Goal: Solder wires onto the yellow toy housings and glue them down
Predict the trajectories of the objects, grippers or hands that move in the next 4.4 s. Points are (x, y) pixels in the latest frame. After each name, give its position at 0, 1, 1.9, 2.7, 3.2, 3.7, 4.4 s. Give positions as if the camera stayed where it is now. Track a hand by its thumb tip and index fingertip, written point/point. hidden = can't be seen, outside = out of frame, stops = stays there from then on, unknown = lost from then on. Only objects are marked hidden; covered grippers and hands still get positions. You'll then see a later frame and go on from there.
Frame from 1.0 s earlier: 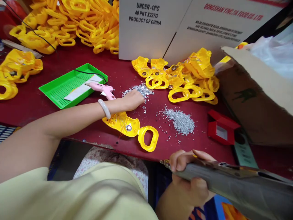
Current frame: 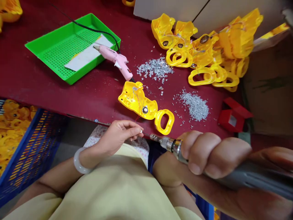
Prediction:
yellow toy housing with loop handle: (144, 108) (144, 108) (144, 106) (143, 107) (145, 114) (141, 116) (138, 117)
grey electric screwdriver: (233, 169) (231, 154) (212, 120) (217, 123) (268, 172) (292, 170) (292, 170)
left hand: (143, 130)/(141, 131) (137, 119)/(139, 114) (139, 112)/(136, 116) (137, 114)/(137, 115) (147, 106)/(135, 103) (136, 100)/(134, 102) (133, 101)/(133, 103)

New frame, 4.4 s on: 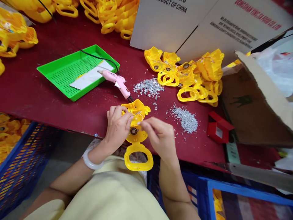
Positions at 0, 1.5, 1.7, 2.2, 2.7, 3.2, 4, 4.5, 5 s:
yellow toy housing with loop handle: (136, 131) (140, 130) (142, 131) (144, 134) (147, 131) (149, 130) (146, 127) stops
grey electric screwdriver: (259, 175) (259, 175) (259, 175) (259, 175) (271, 188) (278, 119) (255, 176) (246, 179) (242, 176)
left hand: (132, 116)/(132, 118) (129, 117)/(130, 118) (133, 119)/(133, 113) (141, 119)/(145, 115) (142, 118)/(144, 118) (140, 122)/(144, 114) (161, 143)/(161, 137) (156, 142)/(157, 144) (156, 137)/(156, 130)
right hand: (143, 123)/(139, 127) (142, 114)/(137, 115) (143, 115)/(137, 115) (148, 116)/(144, 114) (254, 177)/(247, 152) (222, 107)/(230, 108) outside outside/(288, 175) (291, 181)/(277, 165)

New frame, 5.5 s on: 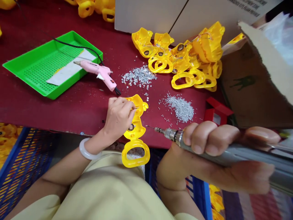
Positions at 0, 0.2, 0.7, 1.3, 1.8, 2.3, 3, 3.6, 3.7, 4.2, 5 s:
yellow toy housing with loop handle: (136, 126) (135, 127) (135, 127) (135, 128) (136, 128) (138, 130) (134, 128) (139, 121) stops
grey electric screwdriver: (233, 155) (230, 143) hidden hidden (173, 100) (212, 133) (246, 162) (252, 173) stops
left hand: (134, 108)/(134, 111) (132, 108)/(133, 110) (134, 109)/(136, 109) (132, 112)/(132, 113) (133, 111)/(132, 115) (135, 110)/(134, 113) (121, 102)/(124, 101) (118, 116)/(118, 115) (119, 116)/(118, 116) (135, 135)/(133, 127) (135, 133)/(135, 133)
right hand: (262, 158)/(264, 138) (240, 136)/(244, 121) (225, 112)/(214, 98) (185, 100)/(188, 99) (163, 95)/(168, 89) unknown

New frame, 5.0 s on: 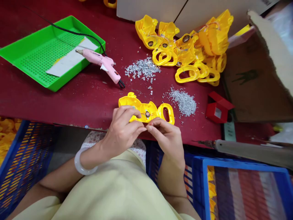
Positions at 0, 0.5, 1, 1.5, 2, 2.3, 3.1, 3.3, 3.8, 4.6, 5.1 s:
yellow toy housing with loop handle: (145, 112) (145, 111) (144, 110) (143, 110) (142, 110) (141, 112) (143, 110) (144, 109) (142, 110) (142, 98) (111, 111)
left hand: (142, 125)/(141, 125) (139, 120)/(139, 121) (140, 121)/(139, 123) (140, 121)/(139, 122) (139, 122)/(137, 124) (138, 123)/(134, 125) (138, 121)/(139, 122) (138, 122)/(139, 122) (124, 105)/(122, 108) (127, 115)/(120, 107) (127, 131)/(127, 129)
right hand: (147, 126)/(149, 129) (161, 112)/(162, 116) (159, 109)/(160, 113) (157, 109)/(159, 114) (155, 110)/(159, 112) (153, 114)/(153, 113) (161, 118)/(155, 112) (161, 118)/(155, 113) (161, 119)/(155, 111) (153, 126)/(156, 117) (137, 117)/(131, 112)

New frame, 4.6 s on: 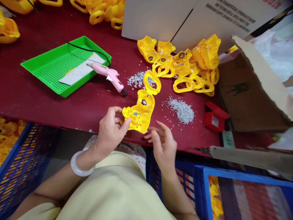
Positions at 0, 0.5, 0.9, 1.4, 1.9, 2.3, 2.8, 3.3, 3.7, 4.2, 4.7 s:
yellow toy housing with loop handle: (143, 106) (115, 116) (110, 115) (112, 115) (112, 115) (112, 115) (103, 116) (55, 119) (38, 118) (32, 121) (34, 121)
pink hot glue gun: (108, 73) (108, 73) (108, 73) (108, 73) (108, 73) (108, 73) (108, 73) (105, 75) (105, 68) (105, 98) (102, 101)
left hand: (129, 120)/(123, 113) (129, 135)/(129, 133) (132, 126)/(130, 129) (139, 128)/(140, 128) (139, 125)/(139, 127) (139, 122)/(141, 125) (130, 120)/(132, 122) (87, 110)/(91, 111) (71, 103)/(77, 105) (62, 101)/(70, 104) (63, 102)/(71, 104)
right hand: (154, 132)/(157, 123) (138, 123)/(133, 118) (142, 128)/(140, 122) (147, 125)/(145, 128) (146, 123)/(146, 131) (145, 125)/(144, 123) (147, 120)/(146, 115) (110, 83)/(115, 85) (107, 86)/(111, 83) (108, 113)/(113, 112) (106, 114)/(113, 114)

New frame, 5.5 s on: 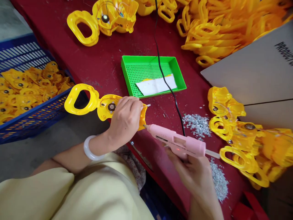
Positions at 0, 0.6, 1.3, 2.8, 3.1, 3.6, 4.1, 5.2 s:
yellow toy housing with loop handle: (108, 108) (108, 108) (107, 107) (108, 107) (108, 107) (113, 110) (120, 117) (125, 117)
pink hot glue gun: (178, 142) (180, 140) (180, 134) (178, 144) (183, 141) (181, 97) (179, 92) (187, 95)
left hand: (142, 108)/(143, 110) (142, 108)/(143, 110) (141, 108)/(143, 110) (141, 108)/(143, 110) (142, 107)/(143, 110) (145, 116)/(148, 118) (152, 123)/(155, 125) (153, 127)/(152, 132)
right hand: (168, 151)/(166, 141) (168, 150)/(169, 142) (167, 145)/(168, 144) (168, 152)/(168, 149) (168, 151)/(171, 149) (168, 106)/(170, 103) (180, 101)/(174, 106) (159, 135)/(158, 135)

